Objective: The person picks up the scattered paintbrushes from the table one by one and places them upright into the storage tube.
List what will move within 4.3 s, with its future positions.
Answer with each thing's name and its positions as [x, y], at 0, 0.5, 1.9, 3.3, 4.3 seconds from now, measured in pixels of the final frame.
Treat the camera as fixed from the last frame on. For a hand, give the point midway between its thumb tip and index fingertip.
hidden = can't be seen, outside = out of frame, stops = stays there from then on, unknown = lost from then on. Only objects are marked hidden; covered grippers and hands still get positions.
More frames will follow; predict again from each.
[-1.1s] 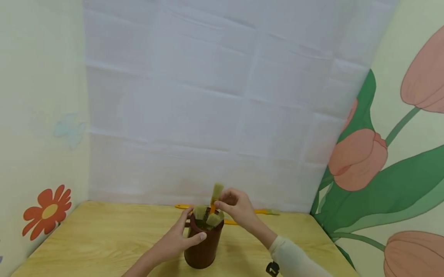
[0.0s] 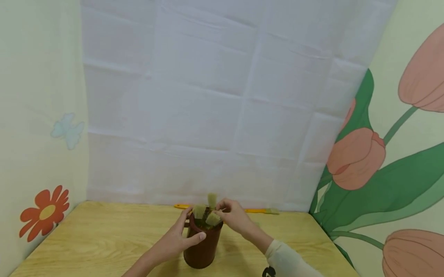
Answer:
right hand: [206, 212] [204, 213] [239, 201] [262, 216] [264, 224]

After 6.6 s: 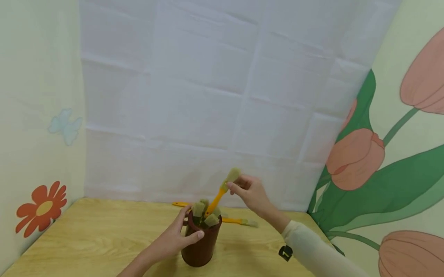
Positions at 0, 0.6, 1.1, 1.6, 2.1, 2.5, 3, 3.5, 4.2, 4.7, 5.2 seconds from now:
orange-handled paintbrush: [223, 191] [209, 207] [206, 212] [206, 214] hidden hidden hidden hidden hidden hidden hidden
right hand: [221, 188] [202, 210] [198, 213] [210, 199] [231, 215] [239, 218] [240, 223] [241, 225] [240, 228] [244, 219] [246, 209]

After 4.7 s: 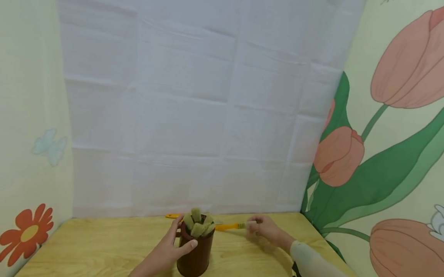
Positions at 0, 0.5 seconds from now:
right hand: [239, 224] [240, 214]

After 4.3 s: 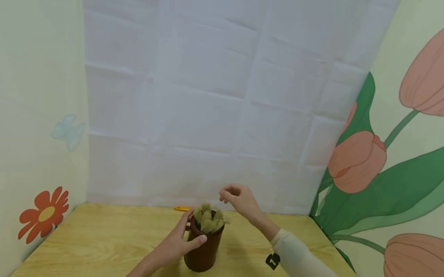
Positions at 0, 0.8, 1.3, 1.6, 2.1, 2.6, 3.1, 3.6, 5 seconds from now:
orange-handled paintbrush: [225, 219] hidden hidden hidden [225, 220] [225, 220] [223, 214] [229, 205] [215, 204]
right hand: [211, 194] [214, 211] [213, 219] [214, 220] [218, 223] [218, 223] [225, 217] [232, 199] [214, 193]

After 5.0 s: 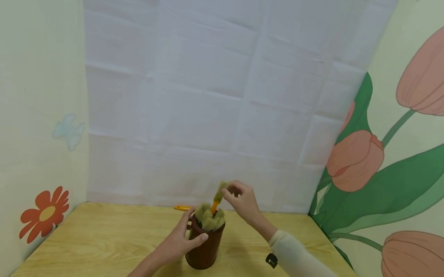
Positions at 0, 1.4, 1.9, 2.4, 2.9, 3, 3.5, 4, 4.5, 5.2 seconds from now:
orange-handled paintbrush: [216, 202] [213, 211] [216, 209] [216, 209] [216, 209] [216, 209] [216, 209] hidden hidden hidden
orange-handled paintbrush: [185, 208] [185, 208] [185, 208] [185, 208] [185, 208] [185, 208] [185, 208] [185, 208] [185, 208] [199, 207]
right hand: [215, 192] [205, 209] [210, 200] [213, 202] [211, 210] [211, 212] [215, 220] [222, 219] [221, 216] [221, 214]

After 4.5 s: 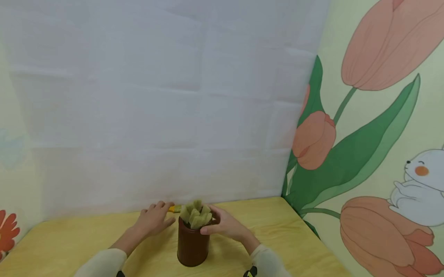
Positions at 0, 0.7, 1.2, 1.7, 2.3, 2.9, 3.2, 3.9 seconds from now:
orange-handled paintbrush: [171, 209] [173, 209] [173, 212] [167, 207] [159, 198] [185, 192] [188, 199] [192, 219]

